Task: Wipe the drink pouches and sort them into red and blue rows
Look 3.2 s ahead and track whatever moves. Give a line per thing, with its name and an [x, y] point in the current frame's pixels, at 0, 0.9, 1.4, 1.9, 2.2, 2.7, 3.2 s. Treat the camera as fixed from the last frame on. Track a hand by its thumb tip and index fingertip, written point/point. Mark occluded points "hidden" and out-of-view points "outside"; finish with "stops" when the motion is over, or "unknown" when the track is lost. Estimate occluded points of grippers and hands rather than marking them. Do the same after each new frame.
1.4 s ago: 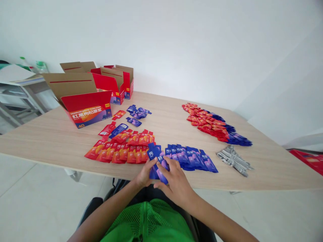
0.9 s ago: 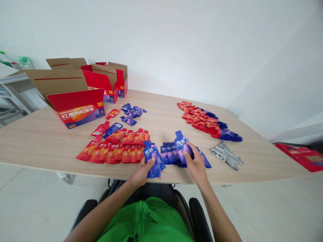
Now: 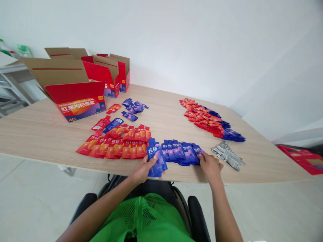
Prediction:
blue drink pouch: [198, 153] [206, 158] [206, 158] [206, 158] [206, 158] hidden hidden
blue drink pouch: [155, 158] [184, 150] [197, 154] [197, 153] [198, 156] hidden hidden
blue drink pouch: [161, 161] [158, 164] [156, 163] [157, 164] [156, 161] [187, 150] [186, 153]
left hand: [158, 156]/[158, 157] [158, 157]/[165, 164] [153, 152]/[166, 164] [155, 154]/[159, 158] [152, 153]/[157, 154] [156, 155]/[160, 161] [162, 158]/[160, 164]
right hand: [201, 154]/[201, 153] [189, 153]/[187, 155] [202, 152]/[202, 152] [192, 153]/[190, 153] [160, 166]/[161, 161] [192, 149]/[192, 148] [190, 151]/[190, 152]

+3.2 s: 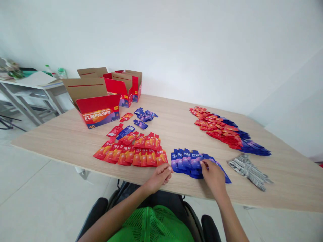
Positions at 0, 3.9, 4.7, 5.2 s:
blue drink pouch: hidden [174, 137] [175, 131] [169, 157]
blue drink pouch: hidden [169, 132] [172, 125] [165, 142]
left hand: [172, 167]/[170, 174] [181, 188]/[175, 190] [182, 190]/[180, 183] [166, 170]/[161, 157]
right hand: [202, 162]/[201, 163] [167, 137]/[172, 129] [169, 129]/[171, 131] [167, 147]/[168, 151]

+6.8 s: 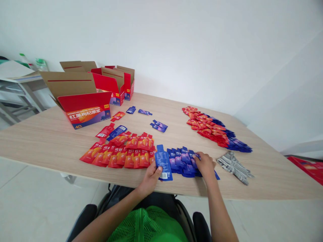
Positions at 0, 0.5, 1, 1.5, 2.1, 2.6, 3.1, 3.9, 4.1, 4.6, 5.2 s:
blue drink pouch: [163, 165] [164, 166] [189, 153] [188, 159] [188, 159] [188, 159] hidden hidden hidden hidden hidden
blue drink pouch: [161, 125] [161, 125] [161, 125] [161, 125] [161, 125] [161, 125] [161, 125] [163, 130] [163, 131] [163, 133] [164, 135]
blue drink pouch: [157, 128] [157, 128] [157, 128] [157, 128] [157, 128] [157, 128] [157, 128] [160, 133] [160, 134] [159, 136] [160, 139]
left hand: [162, 166]/[166, 167] [166, 170]/[166, 167] [164, 167]/[165, 174] [165, 167]/[164, 176] [167, 168]/[164, 176] [180, 193]/[176, 191] [180, 190]/[174, 190] [178, 192]/[174, 188] stops
right hand: [196, 156]/[197, 153] [172, 169]/[170, 163] [194, 160]/[191, 154] [192, 169]/[186, 159] [174, 180]/[172, 173] [129, 202]/[123, 202] [147, 133]/[145, 130] [157, 134]/[161, 130] [157, 135]/[162, 131] [159, 136]/[163, 134] [160, 139]/[165, 136]

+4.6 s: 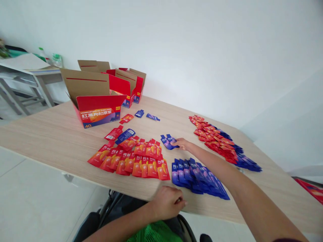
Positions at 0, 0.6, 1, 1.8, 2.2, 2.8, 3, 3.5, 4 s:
blue drink pouch: [172, 141] [173, 144] [171, 145] [181, 171] [207, 172] [218, 180] [219, 181] [230, 188] [230, 188]
blue drink pouch: [167, 143] [168, 146] [166, 148] [169, 170] [171, 170] [172, 170] [173, 170] [178, 175] [200, 175]
left hand: [186, 204]/[181, 204] [185, 206]/[181, 205] [185, 203]/[182, 206] [176, 182]/[171, 183] [176, 180]/[170, 188] [177, 182]/[171, 191] [177, 182]/[171, 190] [181, 187]/[174, 195] [183, 192]/[181, 191]
right hand: [168, 144]/[171, 142] [168, 147]/[173, 144] [165, 149]/[169, 147] [174, 175]/[175, 168] [210, 174]/[213, 166] [222, 180]/[219, 179] [221, 181]/[218, 181] [212, 180]/[210, 174] [211, 178]/[208, 173]

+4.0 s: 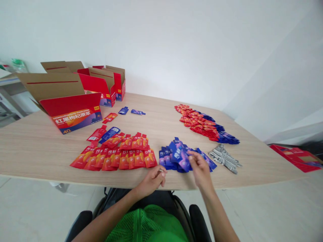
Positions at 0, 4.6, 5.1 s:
blue drink pouch: hidden [137, 121] [146, 129]
right hand: [190, 156]/[189, 153] [141, 127]/[143, 125] [148, 135]/[149, 133]

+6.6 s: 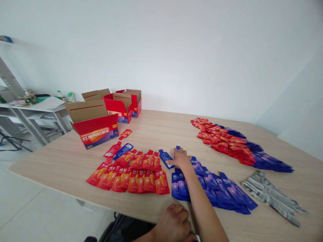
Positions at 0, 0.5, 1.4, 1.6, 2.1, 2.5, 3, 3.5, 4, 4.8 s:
blue drink pouch: [167, 159] [172, 156] [166, 147] [166, 172] [187, 190] [207, 181] [227, 187] [224, 192] [221, 192] hidden
blue drink pouch: [179, 153] [179, 151] [177, 141] [175, 159] [171, 187] [167, 187] [163, 187] [166, 193] [171, 189] [188, 176]
left hand: outside/[184, 227] [194, 241]/[187, 232] [165, 194]/[162, 183] [148, 190]/[161, 176] [170, 196]/[169, 185] [169, 193]/[170, 190] [166, 187]/[170, 190] [163, 182]/[173, 198] [174, 198]/[175, 200] [175, 196]/[173, 205]
right hand: [166, 163]/[174, 151] [176, 164]/[176, 153] [168, 154]/[169, 152] [169, 179]/[169, 172] [187, 197]/[187, 188] [206, 187]/[208, 182] [235, 197]/[228, 185] [216, 193]/[211, 186] [173, 181]/[175, 187] [190, 175]/[192, 181]

